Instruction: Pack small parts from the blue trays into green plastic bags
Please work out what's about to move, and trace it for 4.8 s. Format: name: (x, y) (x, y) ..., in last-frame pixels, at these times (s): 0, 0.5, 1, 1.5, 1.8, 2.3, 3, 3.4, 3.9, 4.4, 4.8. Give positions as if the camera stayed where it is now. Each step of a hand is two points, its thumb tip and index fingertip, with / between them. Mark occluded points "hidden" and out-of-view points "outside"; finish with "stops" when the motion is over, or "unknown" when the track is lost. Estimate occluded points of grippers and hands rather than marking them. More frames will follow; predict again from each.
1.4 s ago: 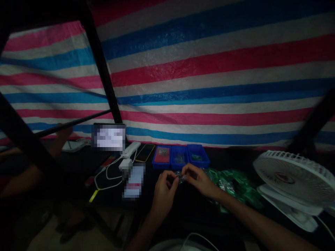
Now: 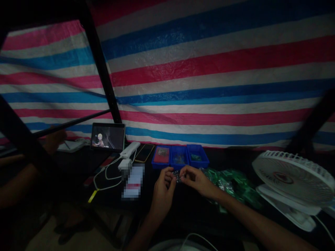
small clear plastic bag: hidden hidden hidden hidden hidden hidden hidden hidden (196, 183) (191, 187) (185, 188)
left hand: (175, 178)/(174, 170) (175, 178)/(177, 175) (176, 177)/(177, 177) (175, 176)/(176, 177) (175, 175)/(176, 175) (175, 175)/(177, 175) (172, 175)/(173, 170) (172, 176)/(175, 175) (204, 209)/(207, 188) (196, 197)/(197, 186) (186, 189)/(188, 188)
right hand: (180, 179)/(181, 177) (181, 177)/(180, 168) (182, 175)/(181, 176) (182, 176)/(179, 175) (183, 174)/(178, 174) (185, 170)/(179, 173) (184, 173)/(182, 177) (185, 169)/(181, 160) (198, 156)/(196, 157) (193, 160)/(190, 162) (190, 162)/(188, 164)

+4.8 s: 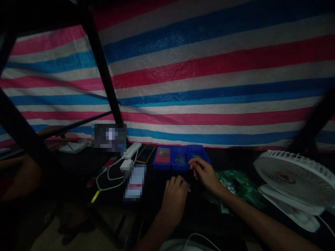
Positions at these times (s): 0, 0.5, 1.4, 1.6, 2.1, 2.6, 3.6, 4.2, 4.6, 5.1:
small clear plastic bag: (187, 188) (186, 190) (182, 186) (180, 184) (179, 183) (179, 181) (179, 177) (181, 176) stops
left hand: (187, 189)/(189, 188) (192, 195)/(189, 190) (182, 187)/(183, 184) (180, 185)/(182, 185) (179, 186)/(180, 181) (175, 181)/(179, 183) (173, 176)/(175, 178) (179, 180)/(180, 184) stops
right hand: (192, 162)/(189, 164) (191, 163)/(189, 165) (190, 165)/(188, 167) (189, 165)/(187, 168) (189, 165)/(187, 168) (189, 166)/(186, 168) (183, 176)/(181, 176) (183, 176)/(184, 177) stops

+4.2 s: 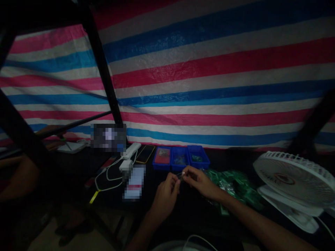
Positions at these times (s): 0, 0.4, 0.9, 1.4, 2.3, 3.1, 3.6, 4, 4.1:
left hand: (179, 181)/(179, 185) (179, 181)/(180, 184) (179, 181)/(180, 184) (180, 181)/(181, 183) (179, 182)/(180, 182) (176, 178)/(179, 174) (177, 179)/(180, 177) (176, 180)/(177, 172) (176, 180)/(177, 172)
right hand: (183, 177)/(183, 177) (183, 179)/(183, 178) (183, 177)/(184, 178) (182, 180)/(183, 180) (182, 180)/(183, 181) (185, 175)/(181, 174) (185, 173)/(181, 174) (183, 177)/(182, 173) (184, 177)/(182, 170)

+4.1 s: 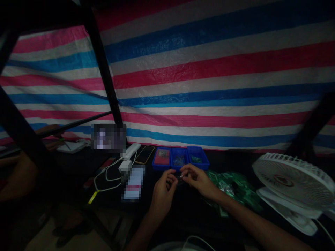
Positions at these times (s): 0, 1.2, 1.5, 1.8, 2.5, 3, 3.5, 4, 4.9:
left hand: (175, 181)/(176, 173) (176, 179)/(179, 178) (178, 180)/(178, 179) (177, 180)/(176, 176) (175, 179)/(177, 180) (176, 179)/(179, 179) (176, 181)/(179, 182) (175, 179)/(178, 178) (182, 187)/(186, 185)
right hand: (183, 178)/(181, 171) (183, 176)/(179, 176) (183, 177)/(182, 178) (183, 178)/(181, 171) (183, 176)/(180, 177) (184, 172)/(181, 174) (183, 177)/(181, 176) (184, 176)/(179, 175) (189, 167)/(185, 159)

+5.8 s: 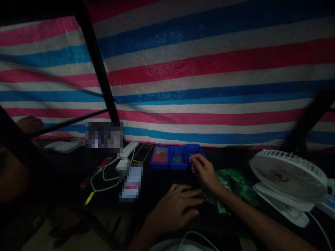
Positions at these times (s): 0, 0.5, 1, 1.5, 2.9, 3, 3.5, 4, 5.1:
pile of green plastic bags: (230, 187) (230, 187) (230, 187) (230, 187) (213, 185) (210, 186) (198, 186) (200, 187) (204, 189)
left hand: (198, 216)/(207, 203) (189, 200)/(193, 191) (187, 198)/(192, 194) (189, 203)/(201, 202) (188, 200)/(190, 185) (191, 202)/(191, 183) (184, 193)/(185, 181) (198, 215)/(196, 186) (198, 216)/(194, 184)
right hand: (193, 158)/(190, 161) (191, 160)/(190, 164) (190, 161)/(189, 160) (189, 163)/(188, 159) (208, 201)/(200, 178) (207, 202)/(198, 183) (191, 195)/(186, 183) (215, 187)/(217, 169) (218, 178)/(217, 164)

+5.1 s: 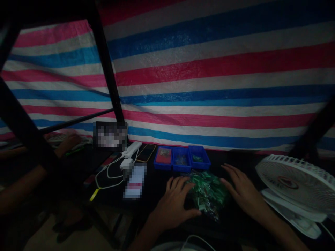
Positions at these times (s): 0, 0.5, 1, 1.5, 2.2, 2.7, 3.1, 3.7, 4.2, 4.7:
small green plastic bag: hidden hidden hidden (187, 183) (182, 177) stops
left hand: (201, 219)/(197, 186) (202, 218)/(196, 186) (193, 201)/(189, 178) (179, 185)/(181, 181) (178, 181)/(179, 184) (179, 179)/(181, 181) (176, 177)/(177, 172) (180, 182)/(179, 175) (178, 180)/(180, 180) (178, 181)/(181, 180)
right hand: (222, 181)/(220, 167) (222, 188)/(220, 178) (197, 180)/(192, 178) (186, 191)/(185, 180) (182, 177)/(182, 174) (185, 175)/(184, 174) (189, 171)/(185, 173) (186, 178)/(185, 171) (185, 175)/(185, 174) (186, 174)/(185, 173)

